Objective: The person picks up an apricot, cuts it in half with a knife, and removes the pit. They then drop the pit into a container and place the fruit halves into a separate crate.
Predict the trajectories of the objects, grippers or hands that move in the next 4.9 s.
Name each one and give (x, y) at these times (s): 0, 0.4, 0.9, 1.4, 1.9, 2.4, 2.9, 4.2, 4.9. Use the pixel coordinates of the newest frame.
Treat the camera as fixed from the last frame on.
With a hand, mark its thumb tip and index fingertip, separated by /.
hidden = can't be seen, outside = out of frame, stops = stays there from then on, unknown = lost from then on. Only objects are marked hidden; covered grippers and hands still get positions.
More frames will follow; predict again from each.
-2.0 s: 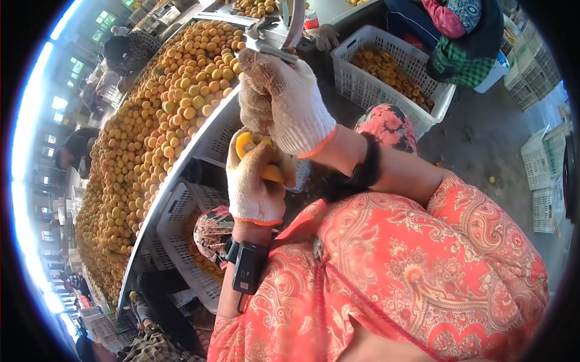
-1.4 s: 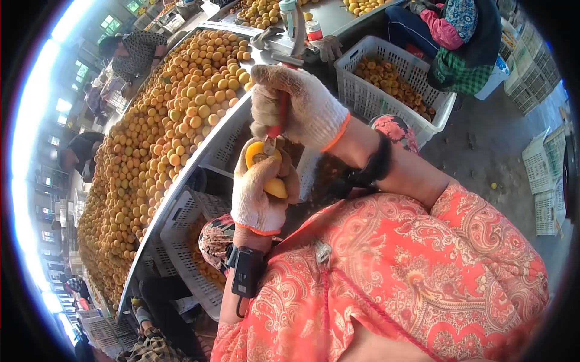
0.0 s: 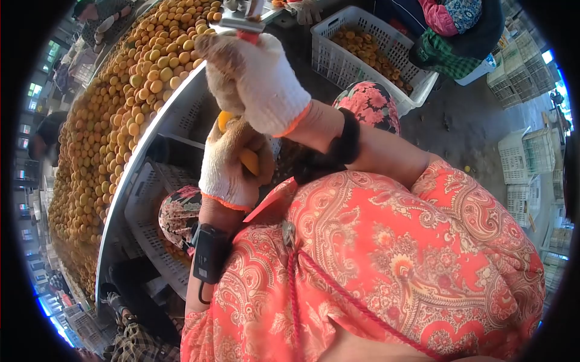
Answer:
red-handled curved knife: (247, 33) (257, 37) (264, 32) (245, 12) (286, 69) (292, 76) (292, 78) (285, 73) (285, 64)
halved yellow apricot: (234, 134) (245, 138) (241, 131) (205, 119) (153, 211) (136, 173) (125, 140) hidden hidden
left hand: (255, 124)/(258, 128) (255, 128)/(262, 119) (231, 118)/(253, 116) (207, 110)/(213, 102) (146, 21)/outside (139, 324)/(182, 232) (75, 124)/(148, 85) (189, 25)/(193, 27) (222, 40)/(232, 29)
right hand: (202, 47)/(217, 68) (235, 35)/(269, 65) (244, 28)/(267, 54) (215, 21)/(220, 36) (271, 75)/(281, 85) (278, 84)/(288, 91) (278, 86)/(287, 93) (287, 82)/(294, 80) (288, 72)/(293, 68)

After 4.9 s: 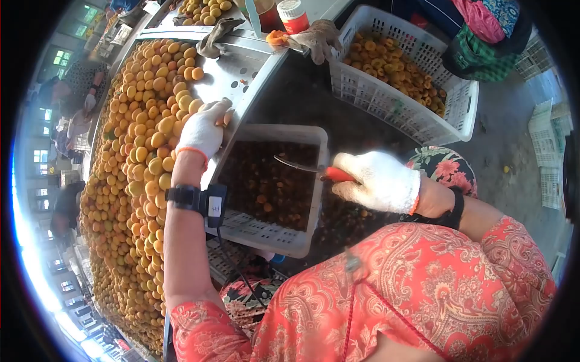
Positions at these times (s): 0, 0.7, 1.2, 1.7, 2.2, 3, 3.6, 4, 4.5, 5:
red-handled curved knife: (330, 173) (327, 197) (331, 190) (347, 179) (312, 348) (328, 355) (313, 340) (312, 321) (313, 303) (315, 303)
yellow-orange apricot: hidden hidden hidden (180, 169) (255, 360) outside outside (278, 343) (279, 313) (286, 298)
left hand: (217, 121)/(224, 99) (215, 144)/(215, 136) (234, 116)/(233, 125) (197, 175)/(192, 155) outside/(234, 340) outside/(260, 361) outside/(254, 354) (264, 355)/(253, 330) (286, 325)/(272, 295) (280, 313)/(286, 282)
right hand: (339, 191)/(343, 176) (334, 215)/(338, 199) (341, 206)/(341, 191) (348, 195)/(345, 186) (319, 357)/(320, 343) outside/(337, 350) (312, 353)/(319, 335) (314, 330)/(322, 317) (315, 321)/(319, 299) (317, 318)/(318, 299)

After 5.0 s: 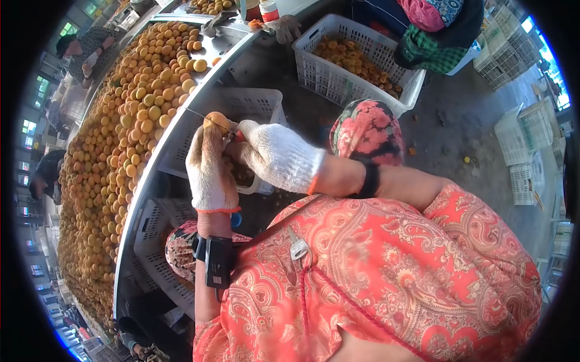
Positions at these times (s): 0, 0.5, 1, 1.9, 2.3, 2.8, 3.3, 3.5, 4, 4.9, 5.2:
red-handled curved knife: (236, 135) (235, 133) (235, 130) (231, 130) (229, 90) (223, 100) (243, 74) (239, 85) (240, 91) (275, 111) (262, 138)
yellow-orange apricot: (216, 123) (209, 115) (218, 116) (210, 125) hidden hidden hidden hidden hidden (235, 125) (225, 133)
left hand: (208, 125)/(220, 118) (211, 122)/(207, 101) (201, 116)/(221, 110) (191, 122)/(214, 117) (218, 115)/(227, 101) (216, 117)/(234, 107) (237, 108)/(240, 96) (218, 112)/(233, 109) (223, 112)/(267, 107) (244, 131)/(235, 112) (232, 138)/(220, 121)
right hand: (234, 150)/(239, 139) (234, 149)/(242, 140) (236, 143)/(238, 130) (228, 147)/(235, 143) (221, 106)/(232, 103) (219, 114)/(232, 106) (233, 85)/(245, 92) (232, 94)/(239, 113) (237, 109)/(250, 104) (270, 125)/(276, 119) (265, 156)/(268, 148)

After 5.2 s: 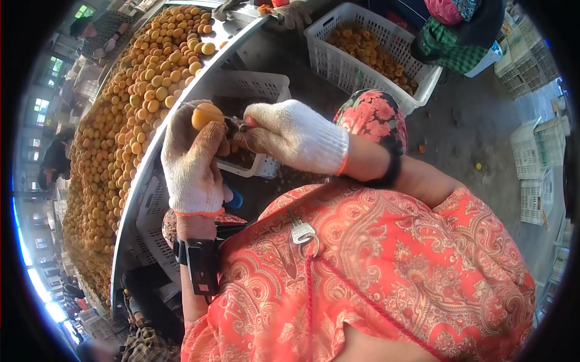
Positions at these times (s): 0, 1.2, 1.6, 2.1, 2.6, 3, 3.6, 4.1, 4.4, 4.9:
red-handled curved knife: (245, 122) (244, 124) (241, 121) (245, 118) (236, 92) (198, 90) (196, 102) (207, 85) (209, 82) (193, 96)
yellow-orange apricot: (208, 117) (206, 106) (205, 103) (217, 103) (192, 116) hidden hidden hidden hidden hidden
left hand: (213, 122)/(205, 104) (206, 110)/(204, 91) (204, 106)/(215, 99) (216, 102)/(222, 96) (170, 115)/(200, 107) (200, 114)/(212, 101) (192, 115)/(216, 107) (202, 111)/(235, 115) (199, 103)/(232, 110) (192, 117)/(217, 92)
right hand: (245, 141)/(252, 132) (239, 137)/(256, 130) (247, 139)/(256, 128) (239, 129)/(249, 133) (220, 119)/(234, 114) (186, 104)/(205, 104) (184, 121)/(204, 115) (190, 101)/(208, 103) (193, 99)/(210, 100) (182, 112)/(188, 107)

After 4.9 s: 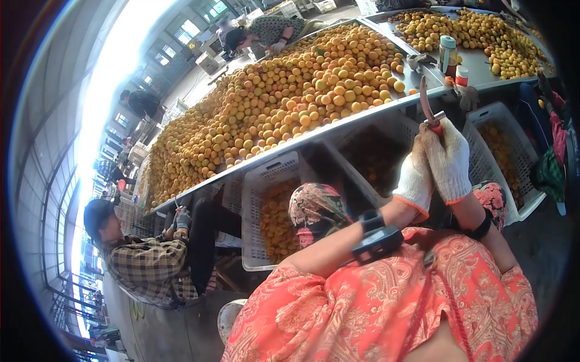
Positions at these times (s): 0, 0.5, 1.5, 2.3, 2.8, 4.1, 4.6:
red-handled curved knife: (435, 126) (423, 148) (422, 159) (425, 163) (438, 154) (486, 113) (480, 114)
yellow-orange apricot: hidden hidden hidden hidden (429, 190) (416, 164) (426, 161)
left hand: (413, 134)/(430, 130) (410, 146)/(439, 157) (410, 144)/(418, 155) (411, 160)/(418, 156) (431, 181)/(438, 180) (421, 162)/(427, 145) (431, 163)/(433, 162)
right hand: (425, 129)/(426, 129) (412, 154)/(417, 148) (415, 164)/(419, 142) (426, 178)/(423, 154) (437, 166)/(440, 156) (468, 100)/(465, 116) (464, 100)/(458, 122)

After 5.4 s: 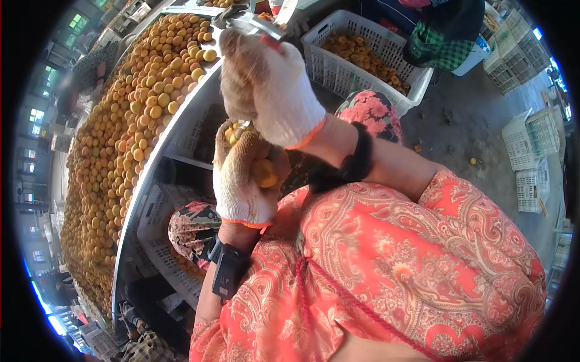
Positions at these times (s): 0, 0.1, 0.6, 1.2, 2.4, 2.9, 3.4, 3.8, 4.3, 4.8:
red-handled curved knife: (269, 38) (277, 33) (278, 51) (227, 117) (249, 115) (258, 111) (267, 99) (254, 83) (225, 123) (227, 131)
yellow-orange apricot: (243, 143) (245, 145) (254, 128) (229, 145) hidden hidden hidden hidden hidden hidden
red-blushed orange apricot: (225, 51) (225, 51) (225, 51) (225, 51) (225, 51) (225, 51) (214, 52) (201, 73) (178, 105) (177, 111)
left hand: (270, 155)/(264, 140) (272, 157)/(267, 143) (261, 130)/(256, 113) (199, 110)/(232, 120) (154, 112)/(153, 104) (205, 59)/(210, 49) (212, 55)/(216, 47) (205, 75)/(207, 66) (189, 112)/(179, 89) (191, 120)/(173, 98)
right hand: (219, 41)/(231, 71) (244, 26)/(266, 72) (250, 48)/(261, 70) (228, 137)/(229, 122) (248, 124)/(255, 123) (255, 118)/(262, 118) (264, 106)/(269, 106) (251, 90)/(257, 97) (228, 137)/(237, 134) (224, 148)/(236, 142)

